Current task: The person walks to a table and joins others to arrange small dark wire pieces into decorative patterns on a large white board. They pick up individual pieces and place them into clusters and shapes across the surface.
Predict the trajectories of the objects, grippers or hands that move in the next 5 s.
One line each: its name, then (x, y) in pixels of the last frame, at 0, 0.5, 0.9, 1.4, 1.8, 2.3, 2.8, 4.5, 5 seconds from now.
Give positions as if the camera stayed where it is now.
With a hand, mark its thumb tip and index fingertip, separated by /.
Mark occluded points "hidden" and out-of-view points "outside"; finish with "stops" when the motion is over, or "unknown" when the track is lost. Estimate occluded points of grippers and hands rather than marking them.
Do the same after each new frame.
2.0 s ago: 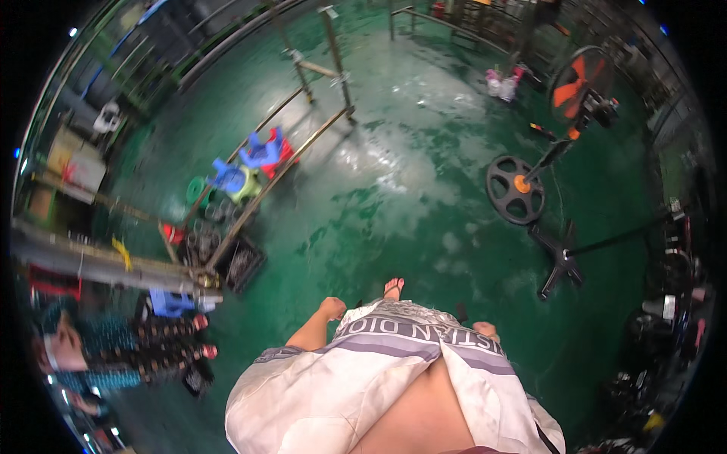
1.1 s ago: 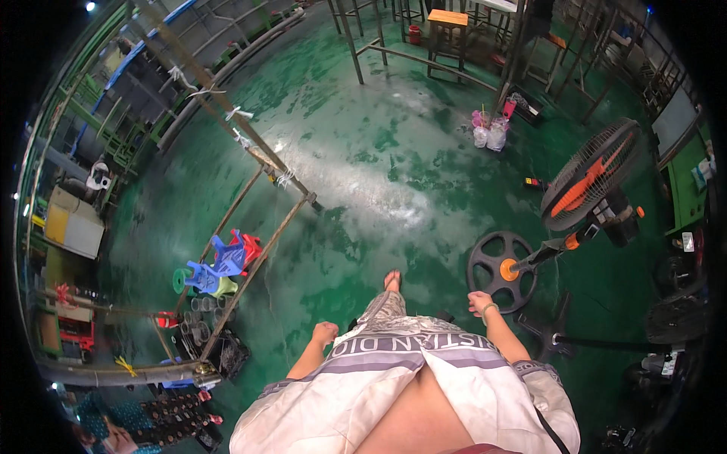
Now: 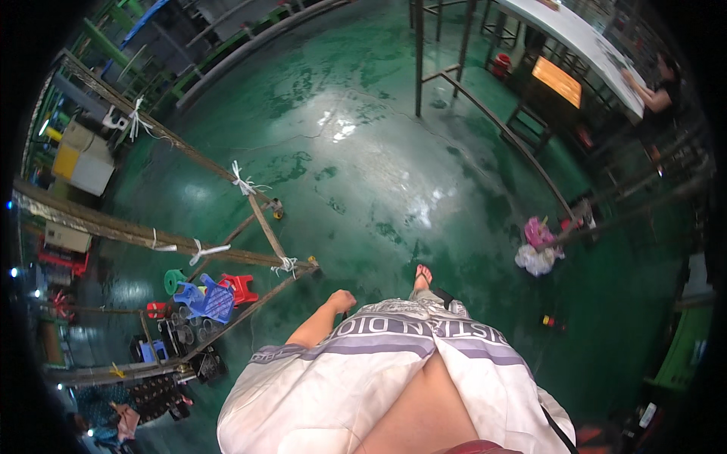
left hand: (354, 304)/(352, 304) (341, 257)/(340, 258) (307, 130)/(309, 133) (308, 130)/(309, 135) (304, 77)/(305, 79) outside outside outside outside
right hand: (481, 326)/(479, 327) (436, 132)/(442, 137) outside (369, 34)/(373, 36) (394, 53)/(396, 58) (427, 14)/(432, 18) outside outside outside

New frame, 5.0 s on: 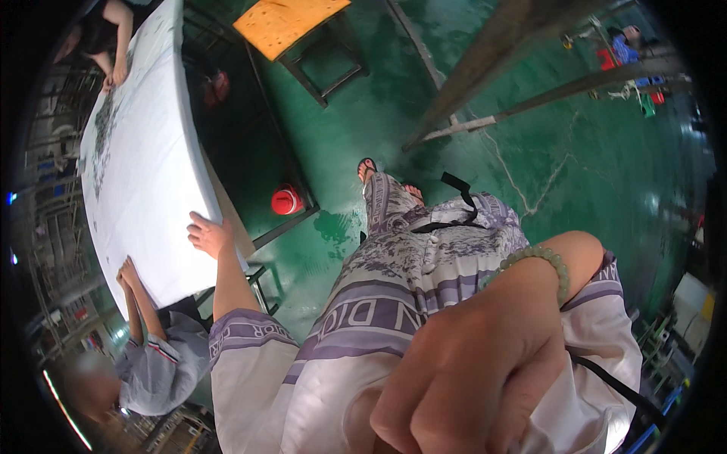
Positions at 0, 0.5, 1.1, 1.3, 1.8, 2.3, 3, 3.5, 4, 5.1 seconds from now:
left hand: (221, 222)/(190, 215) (229, 219)/(195, 215) (245, 223)/(221, 219) (219, 201)/(206, 197) (170, 98)/(160, 99) (166, 88)/(157, 87) (166, 91)/(157, 90) (170, 90)/(161, 89) stops
right hand: outside (358, 180)/(359, 175) (314, 93)/(320, 96) (330, 97)/(337, 95) (301, 71)/(308, 70) (143, 36)/(140, 38) (129, 30)/(127, 37) (73, 99)/(74, 112) (78, 106)/(77, 119) (353, 95)/(345, 111)

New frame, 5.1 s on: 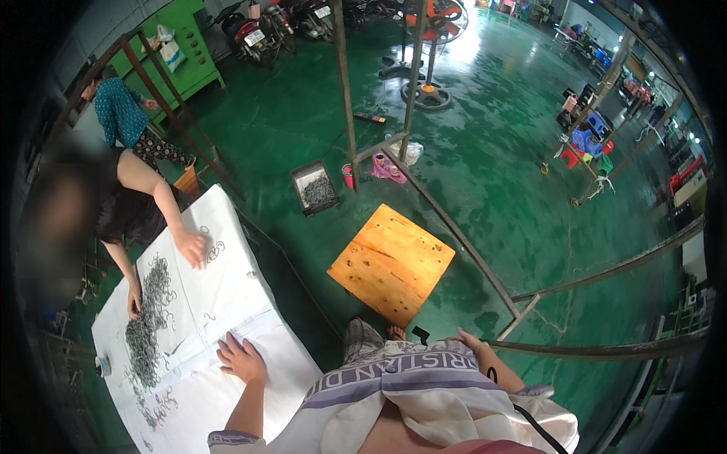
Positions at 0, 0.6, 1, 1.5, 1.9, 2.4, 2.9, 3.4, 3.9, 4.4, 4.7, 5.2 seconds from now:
left hand: (245, 343)/(227, 336) (249, 340)/(231, 333) (249, 340)/(231, 333) (251, 340)/(233, 332) (253, 337)/(234, 331) (256, 335)/(237, 329) (258, 334)/(239, 328) (259, 335)/(240, 329) (259, 336)/(241, 331) (256, 336)/(239, 329) stops
right hand: (457, 328)/(445, 341) (477, 351)/(462, 354) (478, 344)/(463, 349) (475, 327)/(462, 334) (469, 312)/(458, 321) (468, 303)/(458, 313) (466, 301)/(457, 310) (459, 301)/(451, 310) (458, 311)/(449, 319) (462, 322)/(452, 329) (455, 323)/(446, 330) (451, 324)/(442, 332)

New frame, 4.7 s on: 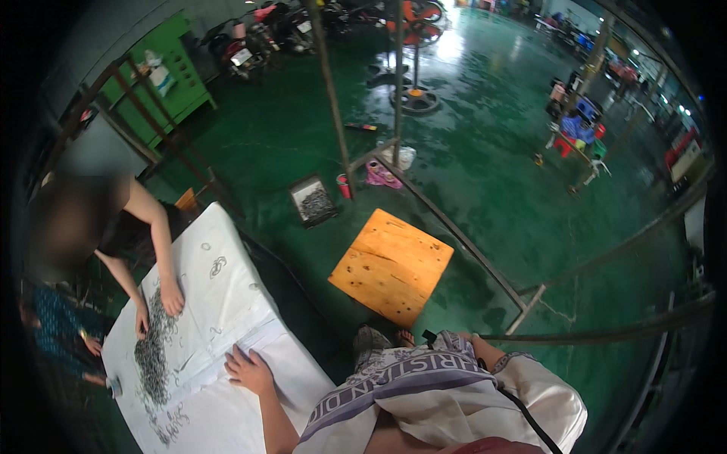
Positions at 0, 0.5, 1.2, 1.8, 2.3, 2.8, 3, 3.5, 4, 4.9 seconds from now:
left hand: (251, 353)/(233, 348) (249, 352)/(232, 347) (252, 353)/(235, 348) (257, 351)/(238, 346) (259, 350)/(239, 345) (263, 349)/(243, 345) (265, 349)/(245, 345) (266, 348)/(247, 345) (267, 347)/(247, 344) (232, 336)/(231, 338)
right hand: (458, 320)/(450, 328) (454, 321)/(446, 330) (456, 320)/(449, 329) (480, 324)/(472, 333) (446, 272)/(446, 276) (252, 265)/(245, 246) (233, 279)/(221, 249) (238, 279)/(224, 262) (236, 277)/(222, 259) (234, 280)/(217, 259)

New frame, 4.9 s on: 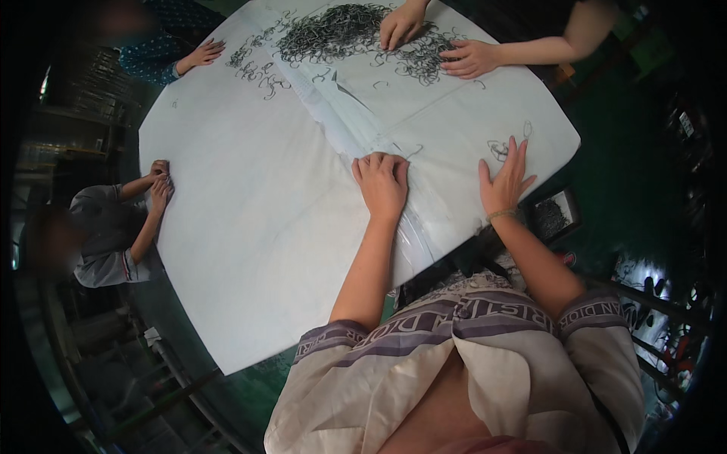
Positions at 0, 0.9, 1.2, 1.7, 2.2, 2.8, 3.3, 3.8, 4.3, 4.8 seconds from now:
small dark S-shaped wire piece: (415, 151) (415, 151) (415, 151) (415, 151) (415, 151) (415, 151) (417, 155) (418, 153) (395, 170) (372, 187)
left hand: (404, 164)/(400, 161) (398, 159)/(397, 149) (398, 159)/(397, 151) (402, 161)/(395, 151) (402, 157)/(395, 150) (397, 161)/(393, 153) (402, 165)/(396, 157) (401, 159)/(397, 160) (411, 165)/(404, 151) (436, 161)/(437, 152)
right hand: (483, 162)/(512, 138) (489, 254)/(489, 250) (498, 251)/(497, 241) (492, 246)/(492, 235) (492, 243)/(491, 233) (483, 251)/(483, 239) (488, 242)/(487, 237) (475, 163)/(484, 137) (473, 167)/(493, 134) (477, 161)/(491, 137)

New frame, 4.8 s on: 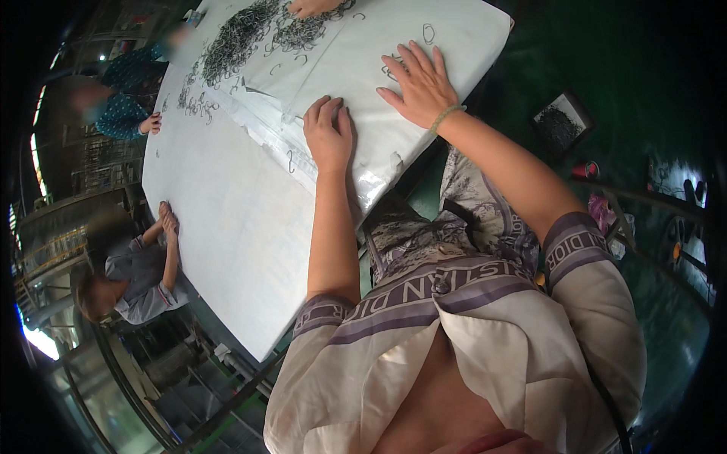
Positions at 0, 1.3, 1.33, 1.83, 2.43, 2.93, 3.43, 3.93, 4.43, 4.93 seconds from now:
right hand: (384, 89)/(389, 57) (385, 91)/(390, 57) (385, 92)/(390, 58) (391, 98)/(390, 59) (403, 219)/(368, 196) (386, 411)/(406, 432) outside (425, 425)/(245, 445) (442, 331)/(193, 378) (431, 77)/(421, 80)

